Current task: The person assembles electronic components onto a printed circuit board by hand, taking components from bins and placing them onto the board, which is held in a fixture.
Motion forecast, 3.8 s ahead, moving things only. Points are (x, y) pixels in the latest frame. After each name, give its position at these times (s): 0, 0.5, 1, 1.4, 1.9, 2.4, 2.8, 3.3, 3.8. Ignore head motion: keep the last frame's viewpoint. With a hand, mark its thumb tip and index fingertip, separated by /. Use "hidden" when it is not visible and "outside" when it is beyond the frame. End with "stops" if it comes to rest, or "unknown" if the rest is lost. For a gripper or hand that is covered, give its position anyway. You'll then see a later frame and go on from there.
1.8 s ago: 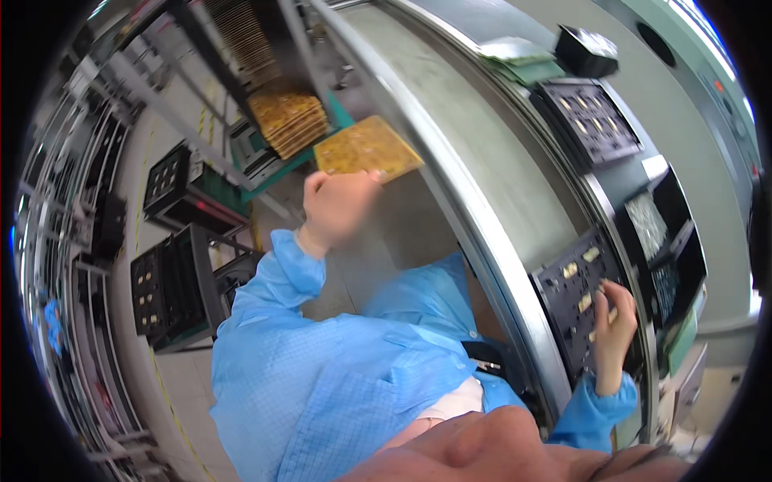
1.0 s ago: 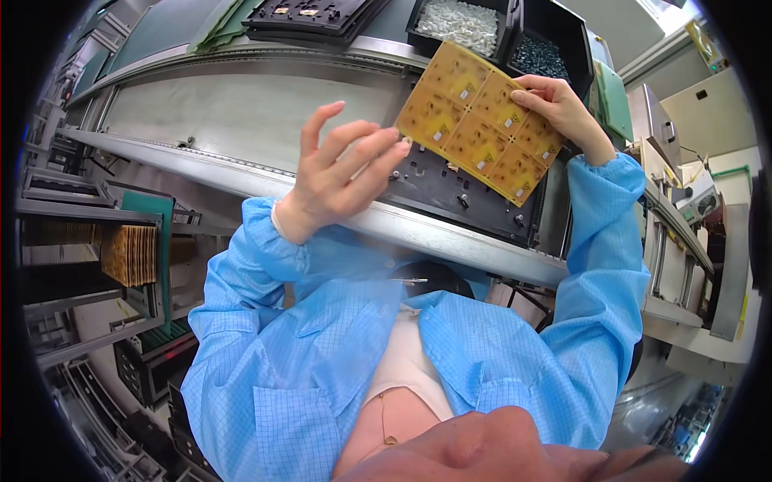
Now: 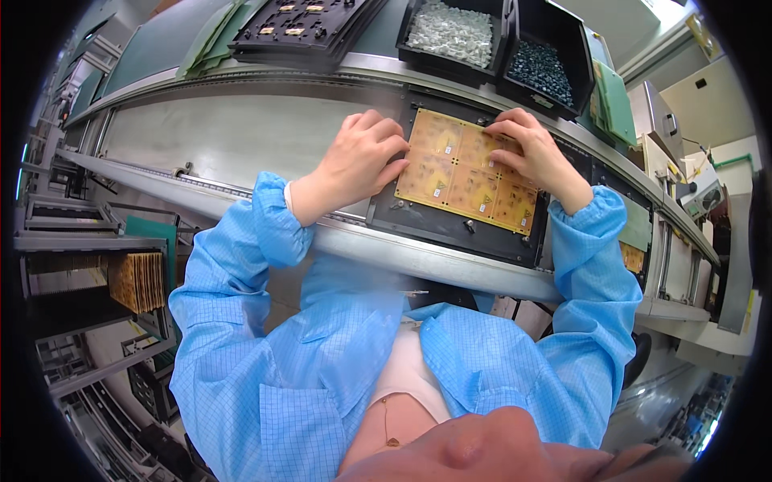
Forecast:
left hand: (402, 162)/(404, 147) (399, 157)/(408, 134) (399, 174)/(402, 157) (385, 188)/(381, 185) (385, 183)/(384, 176) (448, 221)/(442, 197) (459, 217)/(442, 212) (468, 223)/(449, 221) (450, 167)/(449, 158)
right hand: (495, 153)/(492, 128) (524, 179)/(528, 163) (528, 197)/(533, 176) (530, 233)/(532, 223) (535, 224)/(532, 213) (528, 208)/(545, 198) (537, 144)/(542, 143) (542, 148)/(548, 147) (546, 153)/(553, 153)

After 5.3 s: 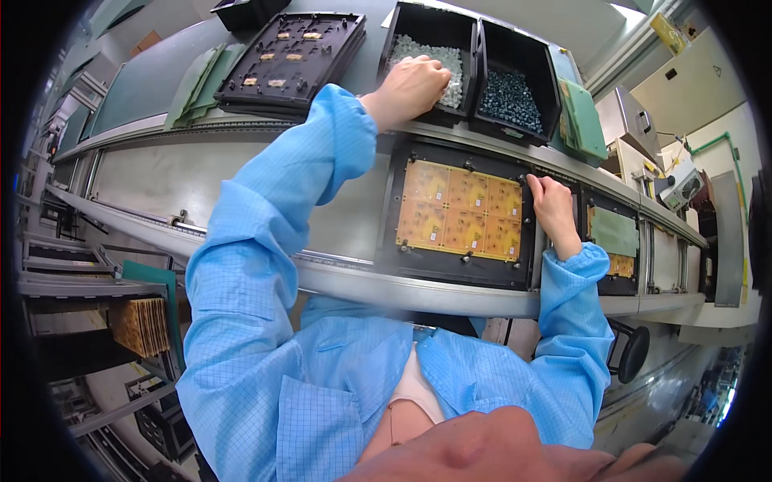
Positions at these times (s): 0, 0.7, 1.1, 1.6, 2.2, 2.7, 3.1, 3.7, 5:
small white connector: hidden hidden (448, 116) (469, 165) (467, 160) (466, 162) (472, 170) stops
small dark capacitor: hidden hidden hidden (505, 149) (506, 166) (501, 167) (497, 176) (494, 182) (476, 182)
left hand: (439, 86)/(434, 84) (433, 74)/(437, 68) (432, 116)/(435, 111) (443, 157)/(444, 156) (444, 157)/(442, 151) (444, 157)/(443, 151) (451, 151)/(447, 146) (438, 78)/(432, 71) (442, 128)/(445, 123)
right hand: (528, 176)/(535, 188) (504, 108)/(503, 102) (499, 93)/(498, 93) (490, 146)/(483, 141) (488, 165)/(479, 159) (484, 165)/(476, 159) (489, 177)/(480, 171) (496, 186)/(487, 174) (498, 178)/(495, 171)

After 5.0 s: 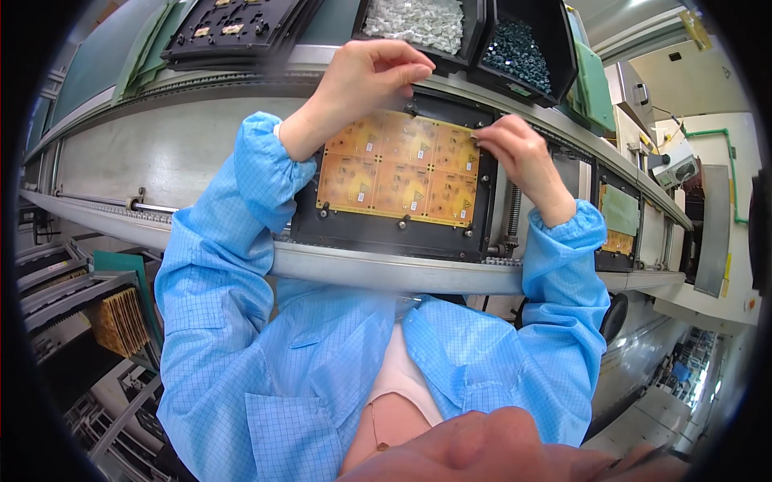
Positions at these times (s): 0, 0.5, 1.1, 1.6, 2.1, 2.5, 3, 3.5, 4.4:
small white connector: (431, 71) (454, 134) (472, 166) (470, 168) stops
small white connector: hidden hidden hidden hidden hidden hidden hidden (405, 67) (428, 122)
small dark capacitor: hidden hidden (508, 127) (501, 132) (509, 170) (486, 178) (475, 173) (477, 174) (488, 186)
left hand: (426, 74)/(430, 68) (442, 134)/(437, 134) (443, 158)/(440, 152) (436, 150)/(435, 144) (419, 56)/(413, 55) (391, 28)/(386, 24) (408, 40)/(409, 35) (407, 56)/(409, 58) (421, 118)/(424, 118)
right hand: (490, 135)/(486, 126) (502, 45)/(505, 40) (490, 121)/(484, 114) (484, 126)/(479, 122) (502, 163)/(494, 160) (491, 180)/(479, 170) (482, 175)/(483, 172) (489, 172)/(491, 171) (500, 47)/(502, 41)

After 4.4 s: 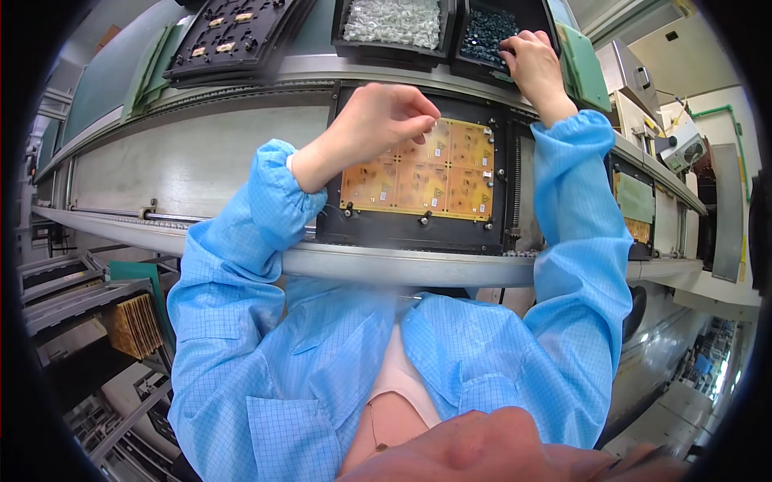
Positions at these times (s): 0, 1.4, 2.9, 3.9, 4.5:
small white connector: (434, 123) (464, 125) stops
small white connector: hidden hidden hidden (430, 93) (432, 133)
small dark capacitor: hidden (487, 140) (468, 137) (468, 130) (474, 131)
left hand: (428, 120)/(431, 121) (404, 32)/(398, 27) (436, 28)/(433, 25) (423, 96)/(422, 89) (426, 134)/(428, 131)
right hand: (506, 49)/(508, 44) (494, 144)/(486, 136) (489, 135)/(488, 125) (486, 138)/(486, 137) (501, 48)/(500, 43)

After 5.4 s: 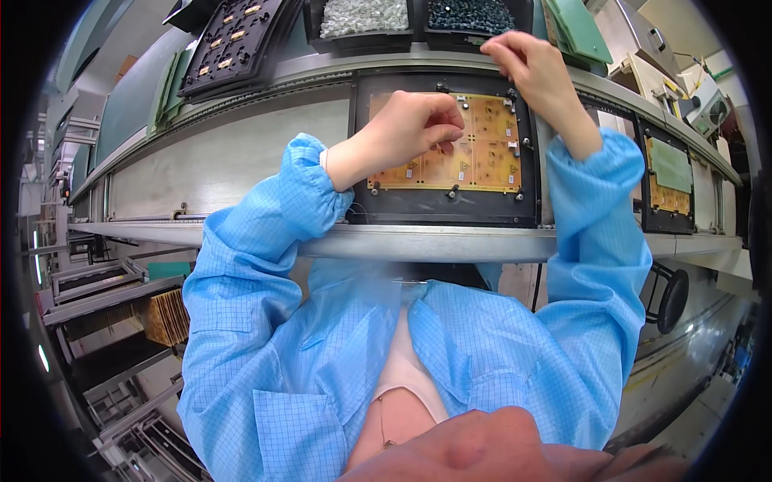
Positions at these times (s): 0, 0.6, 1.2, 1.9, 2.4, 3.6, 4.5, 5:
small white connector: (462, 133) hidden hidden (495, 155) stops
small white connector: hidden hidden hidden hidden hidden hidden (417, 83) (424, 98)
small dark capacitor: (484, 48) hidden hidden (500, 122) (487, 149) (498, 177) (495, 165) (495, 165)
left hand: (457, 129)/(456, 130) (459, 130)/(453, 125) (459, 124)/(450, 119) (399, 37)/(391, 35) (366, 15)/(365, 16) outside (412, 82)/(416, 81) (420, 86)/(425, 91)
right hand: (491, 48)/(488, 43) (498, 83)/(490, 82) (493, 86)/(487, 84) (516, 120)/(511, 114) (512, 145)/(498, 139) (520, 168)/(524, 167) (496, 21)/(495, 13) outside

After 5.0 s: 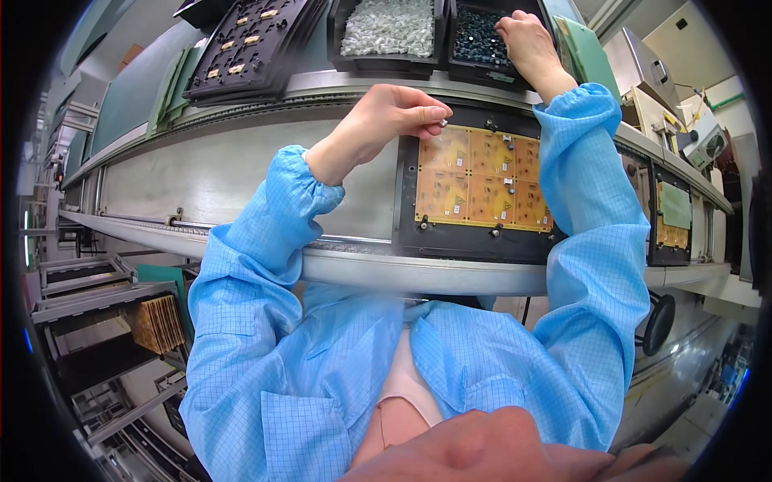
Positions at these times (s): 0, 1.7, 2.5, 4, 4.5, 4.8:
small white connector: (444, 122) (471, 120) (478, 140) stops
small white connector: hidden hidden hidden (456, 103) (478, 154) (487, 171)
small dark capacitor: hidden (497, 118) (503, 134) (487, 146) (493, 144) (493, 144)
left hand: (441, 110)/(445, 115) (454, 116)/(461, 109) (411, 37)/(408, 35) (456, 108)/(458, 103) (472, 153)/(475, 152) (479, 169)/(478, 162)
right hand: (499, 30)/(499, 28) (496, 117)/(489, 110) (518, 132)/(506, 125) (512, 149)/(509, 140) (520, 58)/(521, 50) (503, 40)/(506, 42)

